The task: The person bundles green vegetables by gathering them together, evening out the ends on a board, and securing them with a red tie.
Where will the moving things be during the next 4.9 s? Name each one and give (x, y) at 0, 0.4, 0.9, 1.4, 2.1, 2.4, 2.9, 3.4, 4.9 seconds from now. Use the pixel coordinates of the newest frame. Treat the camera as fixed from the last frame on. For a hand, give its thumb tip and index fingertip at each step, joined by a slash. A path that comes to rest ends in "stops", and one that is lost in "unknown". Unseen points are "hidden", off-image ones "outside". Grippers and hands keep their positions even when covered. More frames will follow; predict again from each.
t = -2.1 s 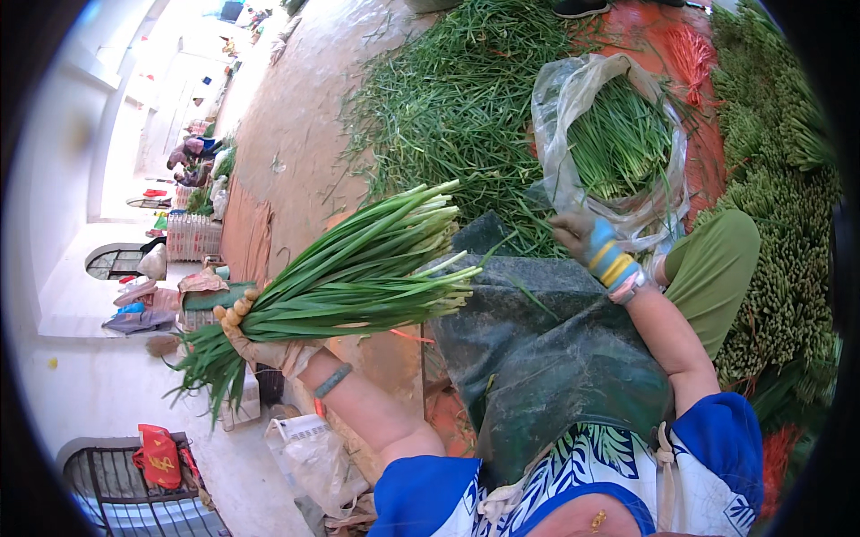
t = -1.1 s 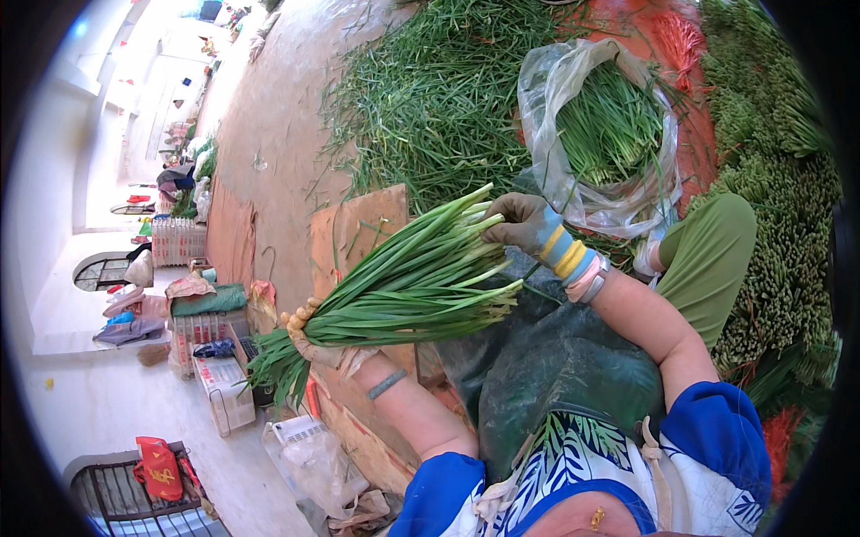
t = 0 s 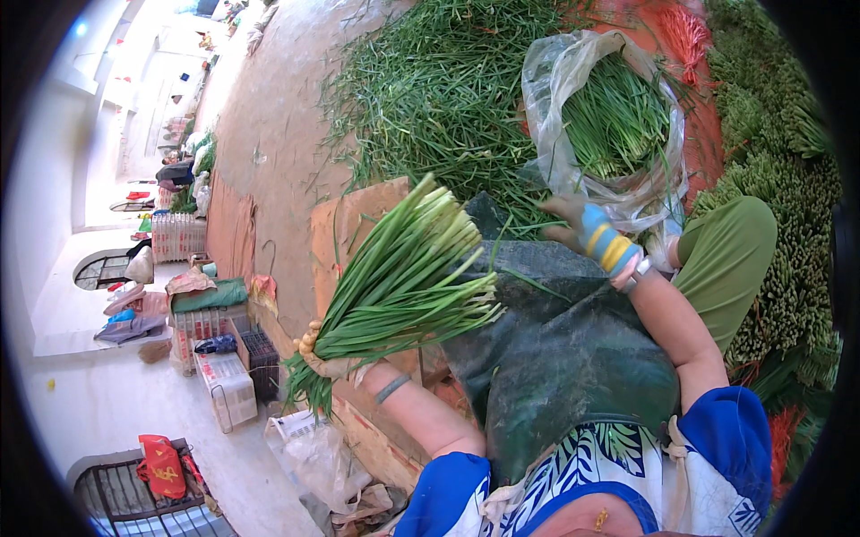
bunch of green chives: (392, 285) (393, 283) (386, 293) (393, 296) (396, 290) (400, 282) (364, 274) (313, 224) (317, 162)
left hand: (304, 343)/(305, 341) (304, 337)/(305, 335) (301, 349)/(300, 349) (295, 345)/(297, 344) (292, 324)/(291, 324) (293, 315)/(291, 314) (253, 312)/(257, 313) (199, 265)/(201, 261) (173, 171)/(185, 162)
right hand: (548, 232)/(545, 205) (475, 241)/(470, 223) (593, 226)/(596, 215) (477, 234)/(468, 227) (465, 251)/(450, 235) (484, 248)/(487, 247) (559, 248)/(558, 218) (546, 262)/(543, 241) (495, 215)/(484, 205)

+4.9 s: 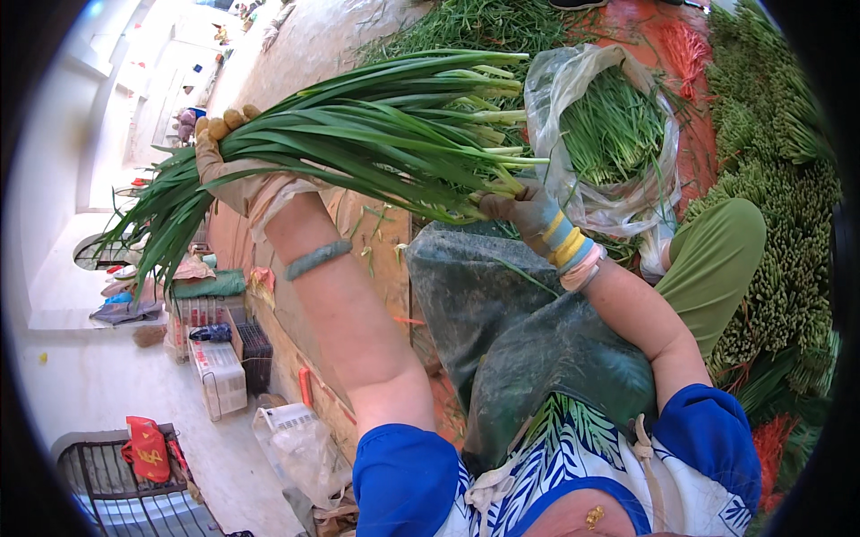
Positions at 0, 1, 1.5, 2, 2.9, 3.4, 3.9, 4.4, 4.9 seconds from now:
bunch of green chives: (329, 141) (330, 128) (339, 146) (352, 154) (349, 178) (331, 167) (317, 165) (312, 175) (316, 168)
left hand: (201, 135)/(213, 128) (207, 123)/(215, 117) (197, 171)/(200, 171) (214, 182)/(210, 182) (227, 176)/(225, 175) (218, 166)/(223, 164) (203, 168)/(207, 156) (207, 173)/(208, 160) (217, 152)/(220, 137)
right hand: (486, 201)/(477, 193) (481, 223)/(475, 222) (551, 227)/(543, 207) (499, 166)/(491, 168) (508, 175)/(508, 153) (488, 225)/(487, 216) (505, 215)/(500, 206) (544, 238)/(540, 233) (482, 199)/(482, 190)

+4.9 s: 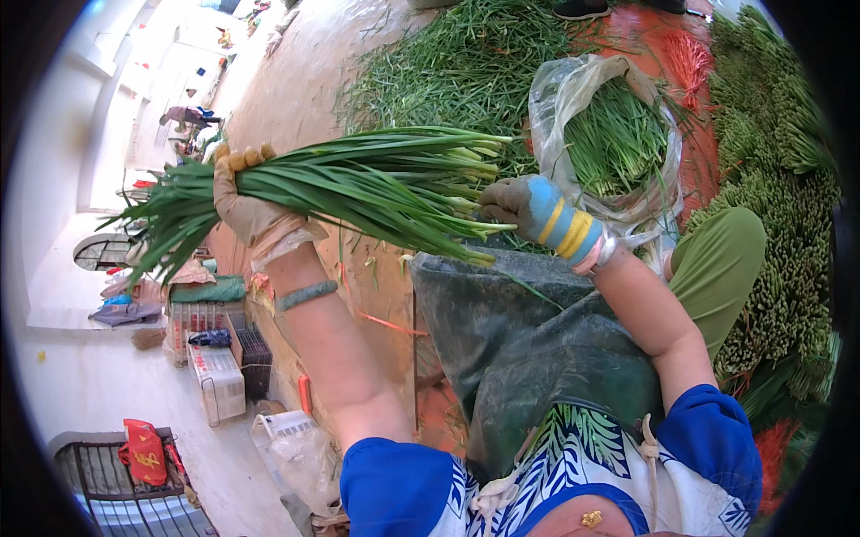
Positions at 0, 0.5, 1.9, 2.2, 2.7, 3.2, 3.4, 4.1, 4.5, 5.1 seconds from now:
bunch of green chives: (322, 181) (324, 193) (254, 204) (273, 187) (329, 239) (387, 276) (383, 283) (376, 280) (393, 272) (382, 273)
left hand: (222, 162)/(225, 147) (252, 156)/(254, 140) (178, 180)/(181, 166) (212, 142)/(220, 128) (233, 268)/(257, 218) (389, 331)/(419, 294) (386, 336)/(416, 293) (427, 308)/(434, 298) (447, 291)/(454, 283) (434, 297)/(443, 284)
right hand: (488, 213)/(488, 205) (506, 251)/(514, 246) (618, 265)/(613, 256) (389, 251)/(352, 135) (307, 225)/(299, 218) (384, 265)/(388, 239) (396, 265)/(386, 233) (437, 314)/(433, 309) (419, 333)/(408, 329) (456, 319)/(407, 276)

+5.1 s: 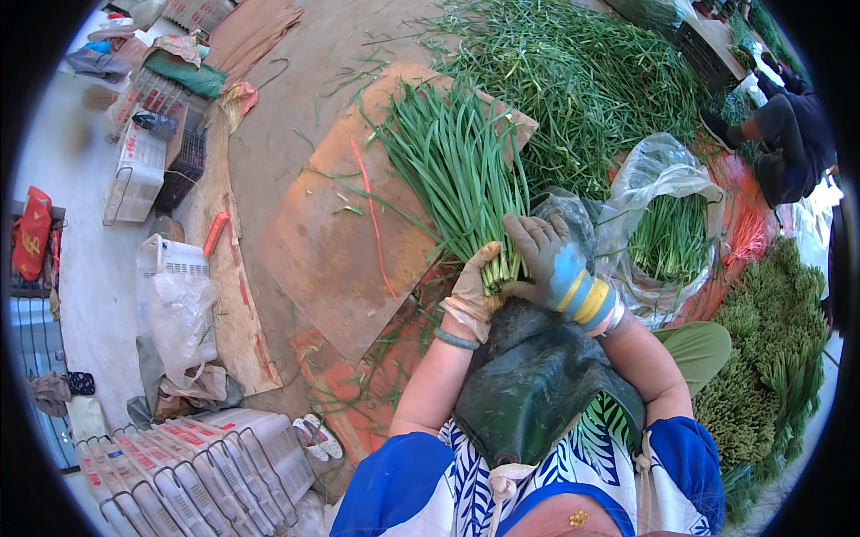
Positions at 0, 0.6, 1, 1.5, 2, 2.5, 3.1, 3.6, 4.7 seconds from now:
bunch of green chives: (464, 181) (455, 178) (460, 178) (485, 177) (480, 159) (503, 159) (558, 97) (615, 217) (590, 238)
left hand: (494, 246)/(508, 239) (488, 254)/(505, 242) (507, 260)/(515, 252) (524, 277)/(526, 267) (514, 285)/(521, 269) (518, 298)/(524, 279) (511, 203)/(505, 178) (501, 228)/(521, 179) (496, 253)/(511, 206)
right hand: (515, 289)/(513, 214) (510, 284)/(501, 218) (506, 252)/(492, 210) (609, 101)/(591, 103) (575, 180)/(568, 171) (599, 220)/(597, 214) (540, 292)/(506, 248) (593, 304)/(590, 284) (532, 360)/(519, 347)

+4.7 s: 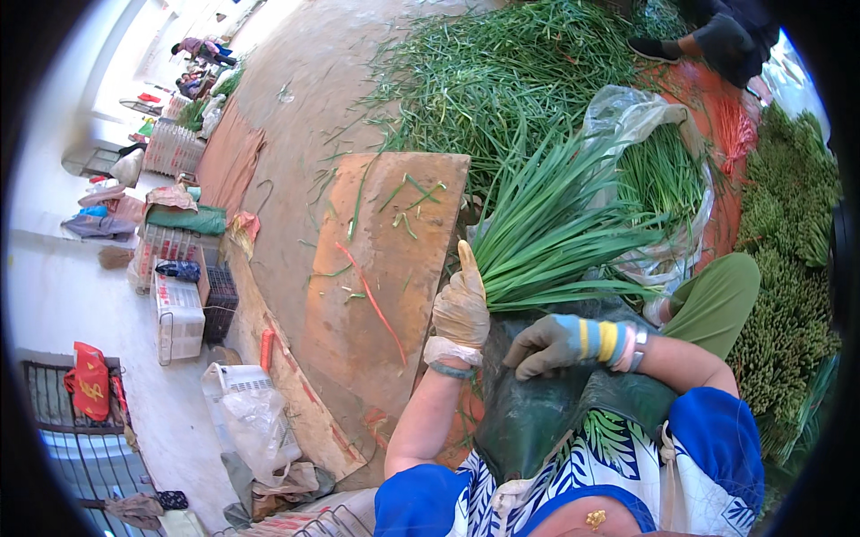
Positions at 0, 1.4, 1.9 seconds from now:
bunch of green chives: (544, 235) (541, 191) (554, 173)
left hand: (469, 286)/(456, 244) (509, 287)/(498, 260) (479, 301)/(474, 278)
right hand: (522, 366)/(512, 359) (571, 221)/(519, 192) (587, 200)/(523, 169)

